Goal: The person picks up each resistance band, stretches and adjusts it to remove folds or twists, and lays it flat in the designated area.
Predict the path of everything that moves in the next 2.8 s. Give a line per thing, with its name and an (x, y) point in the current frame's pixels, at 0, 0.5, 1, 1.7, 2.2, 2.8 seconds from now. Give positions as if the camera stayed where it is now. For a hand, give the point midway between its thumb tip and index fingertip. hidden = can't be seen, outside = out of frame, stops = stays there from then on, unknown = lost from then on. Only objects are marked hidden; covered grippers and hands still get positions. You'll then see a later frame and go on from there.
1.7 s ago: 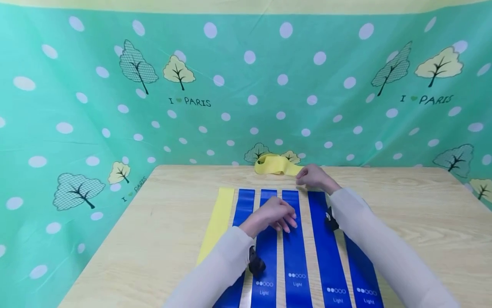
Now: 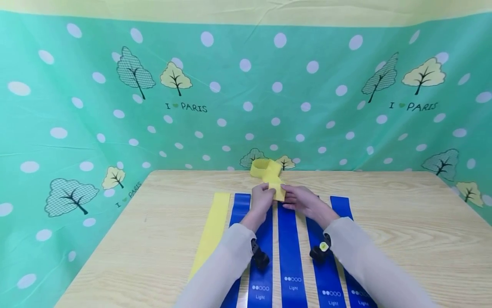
yellow resistance band: (271, 175) (272, 179) (282, 190) (300, 200) (308, 205) (322, 215)
left hand: (272, 189) (272, 200) (280, 213) (302, 233) (310, 241) (330, 264)
right hand: (277, 189) (269, 183) (275, 170) (289, 165) (298, 167) (312, 164)

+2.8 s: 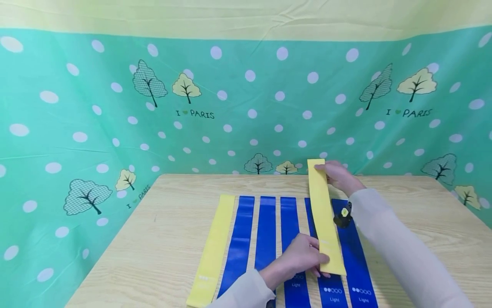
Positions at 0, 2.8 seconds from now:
yellow resistance band: (323, 216) (381, 252)
right hand: (313, 168) (372, 195)

